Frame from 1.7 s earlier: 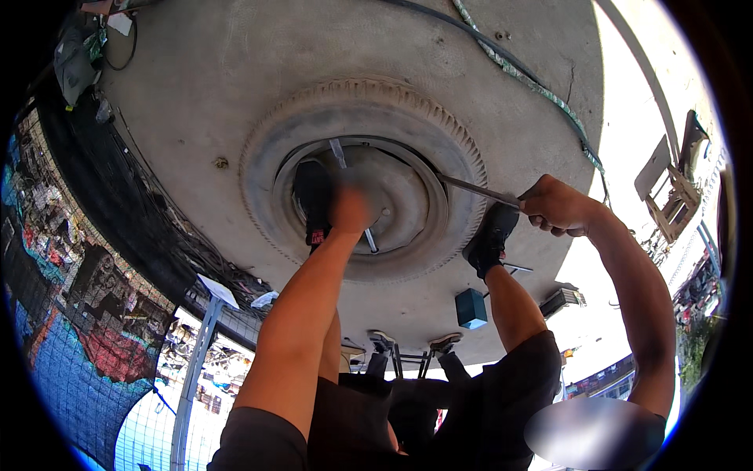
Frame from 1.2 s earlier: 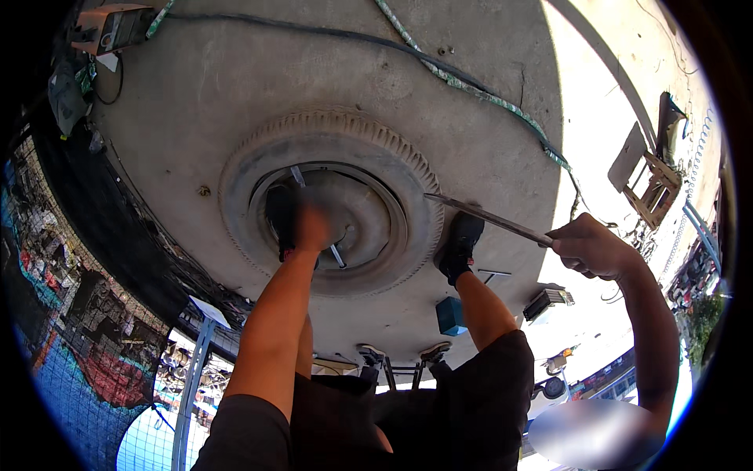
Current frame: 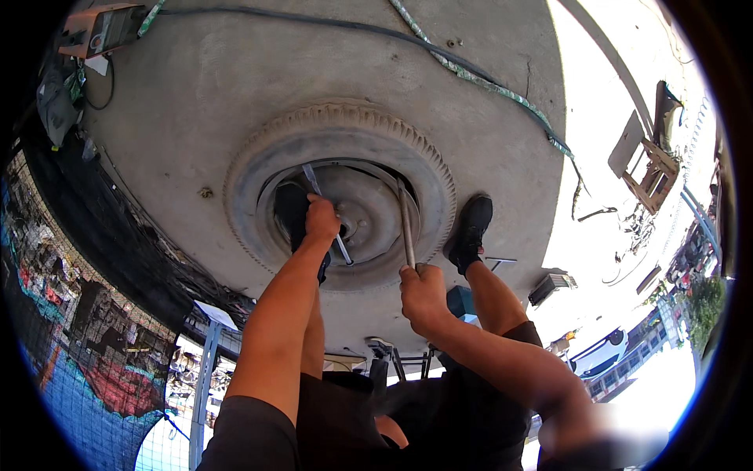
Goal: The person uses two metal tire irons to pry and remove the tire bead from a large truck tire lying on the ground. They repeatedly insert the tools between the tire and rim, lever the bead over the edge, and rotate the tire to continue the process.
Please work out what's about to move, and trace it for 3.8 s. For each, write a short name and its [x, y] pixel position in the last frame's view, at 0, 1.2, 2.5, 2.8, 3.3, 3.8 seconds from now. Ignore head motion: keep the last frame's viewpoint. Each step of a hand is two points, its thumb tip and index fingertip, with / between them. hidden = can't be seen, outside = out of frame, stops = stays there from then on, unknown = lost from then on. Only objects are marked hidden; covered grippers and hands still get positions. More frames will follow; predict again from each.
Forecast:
steel tire iron: [328, 214] [347, 219] [363, 221] [369, 212] [378, 222] [365, 230]
steel tire iron: [408, 241] [433, 226] [502, 231] [499, 227] [511, 238] [463, 271]
left hand: [336, 217]/[313, 201] [354, 219]/[337, 211] [368, 217]/[355, 208] [374, 210]/[360, 201] [384, 219]/[372, 211] [372, 227]/[358, 217]
right hand: [403, 269]/[403, 286] [449, 257]/[455, 259] [529, 245]/[525, 241] [523, 242]/[520, 242] [528, 253]/[527, 257] [454, 289]/[455, 300]

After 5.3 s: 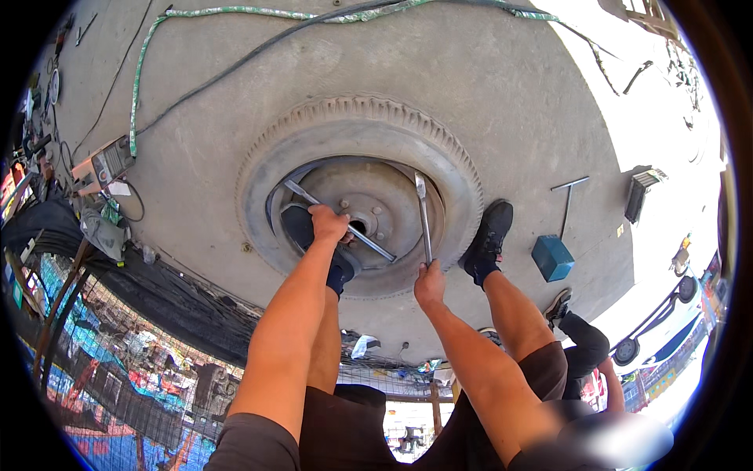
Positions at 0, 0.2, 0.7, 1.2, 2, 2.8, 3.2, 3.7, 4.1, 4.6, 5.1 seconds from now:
steel tire iron: [340, 221] [348, 221] [354, 221] [353, 218] [348, 212] [342, 221] [349, 221] [349, 221] [341, 222] [349, 232] [359, 220]
steel tire iron: [425, 230] [457, 218] [512, 247] [514, 237] [506, 217] [417, 260] [427, 251] [447, 240] [482, 283] [488, 298] [500, 263]
left hand: [346, 212]/[326, 211] [352, 212]/[331, 210] [357, 214]/[338, 212] [357, 210]/[337, 208] [353, 208]/[332, 205] [346, 214]/[325, 211] [354, 216]/[333, 212] [352, 212]/[333, 207] [345, 218]/[327, 218] [352, 222]/[346, 227] [361, 210]/[358, 217]
right hand: [422, 265]/[427, 268] [478, 251]/[484, 251] [535, 276]/[536, 285] [542, 262]/[536, 257] [536, 235]/[538, 249] [395, 288]/[393, 302] [406, 281]/[406, 289] [463, 273]/[467, 277] [498, 318]/[491, 323] [506, 325]/[502, 312] [520, 278]/[520, 282]

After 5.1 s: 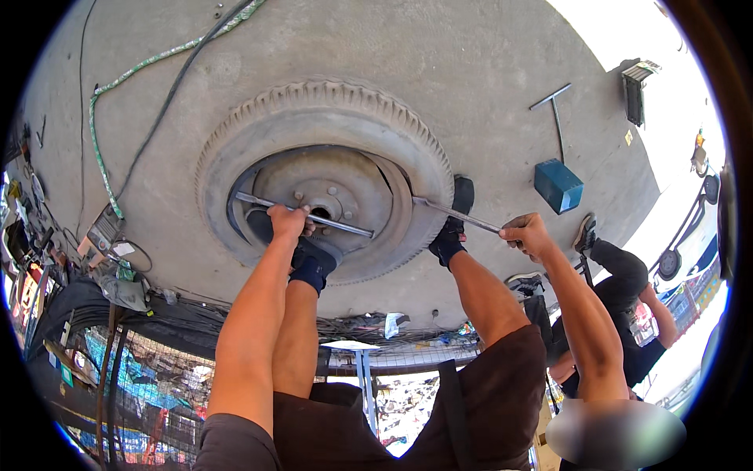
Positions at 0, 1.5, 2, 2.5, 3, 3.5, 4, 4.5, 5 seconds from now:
steel tire iron: [471, 220] [367, 252] [402, 243] [438, 262] [454, 290] [454, 263] [422, 278] [388, 262] [351, 259]
right hand: [500, 234]/[503, 238] [332, 280]/[332, 286] [393, 278]/[401, 280] [462, 295]/[463, 297] [470, 321]/[463, 305] [478, 285]/[472, 280] [414, 296]/[413, 300] [345, 278]/[341, 290] [317, 267]/[313, 273]

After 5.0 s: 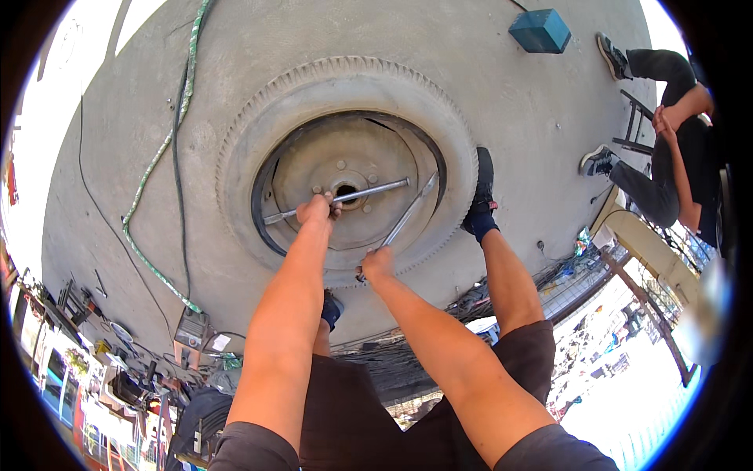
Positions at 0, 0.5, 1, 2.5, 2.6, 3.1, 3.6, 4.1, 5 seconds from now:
steel tire iron: [337, 200] [349, 200] [335, 198] [328, 196] [332, 194] [331, 193] [333, 190] [332, 193] [308, 185]
steel tire iron: [400, 224] [447, 259] [472, 270] [428, 254] [406, 256] [388, 263] [406, 311] [418, 297] [323, 243]
left hand: [331, 195]/[333, 198] [339, 193]/[341, 195] [323, 192]/[322, 191] [318, 189]/[319, 191] [320, 187]/[321, 188] [320, 186]/[322, 186] [321, 186]/[322, 184] [321, 189]/[318, 183] [295, 178]/[297, 178]
right hand: [370, 250]/[370, 258] [448, 288]/[447, 297] [490, 292]/[481, 289] [415, 268]/[418, 274] [379, 270]/[380, 275] [357, 291]/[357, 298] [412, 342]/[406, 340] [433, 320]/[433, 321] [310, 221]/[307, 215]

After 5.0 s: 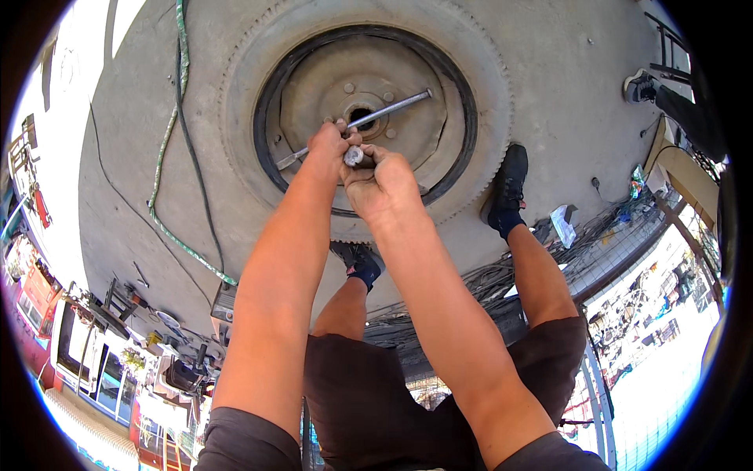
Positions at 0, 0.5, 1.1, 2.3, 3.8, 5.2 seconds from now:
steel tire iron: [353, 126] [362, 126] [383, 123] [404, 106] [394, 130] [389, 138]
steel tire iron: [379, 172] [404, 168] [459, 264] [439, 266] [406, 196] [468, 262]
left hand: [337, 121]/[340, 121] [335, 116]/[343, 116] [371, 118]/[375, 117] [389, 109]/[394, 111] [352, 234]/[366, 203] [371, 164]/[367, 146]
right hand: [361, 150]/[357, 143] [368, 133]/[356, 128] [453, 300]/[439, 303] [421, 291]/[413, 293] [390, 143]/[381, 145] [463, 246]/[458, 254]

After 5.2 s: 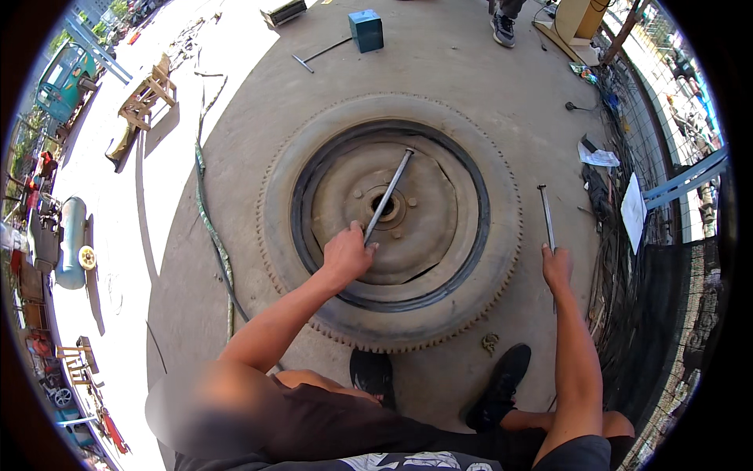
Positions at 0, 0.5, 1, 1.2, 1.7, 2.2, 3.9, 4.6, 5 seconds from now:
steel tire iron: [376, 217] [356, 192] [219, 246] [233, 294] [264, 276] stops
steel tire iron: [551, 240] [547, 255] stops
large dusty tire on steel rim: [388, 217] [385, 218] [392, 210] [388, 216] [384, 217] [384, 222] [404, 196] [390, 217] [381, 218]
left hand: [374, 243]/[360, 233] [352, 228]/[345, 234] [222, 250]/[224, 259] [237, 292]/[234, 296] [425, 259]/[434, 232] [440, 245]/[448, 216] [451, 328]/[432, 292] [429, 351]/[415, 306] [420, 316]/[409, 304]
right hand: [544, 244]/[551, 257] [521, 244]/[521, 256] [526, 238]/[506, 242] [522, 240]/[498, 243] [520, 239]/[495, 241] [523, 237]/[502, 249] [511, 221]/[516, 207] [433, 342]/[434, 305] [410, 294]/[429, 295]

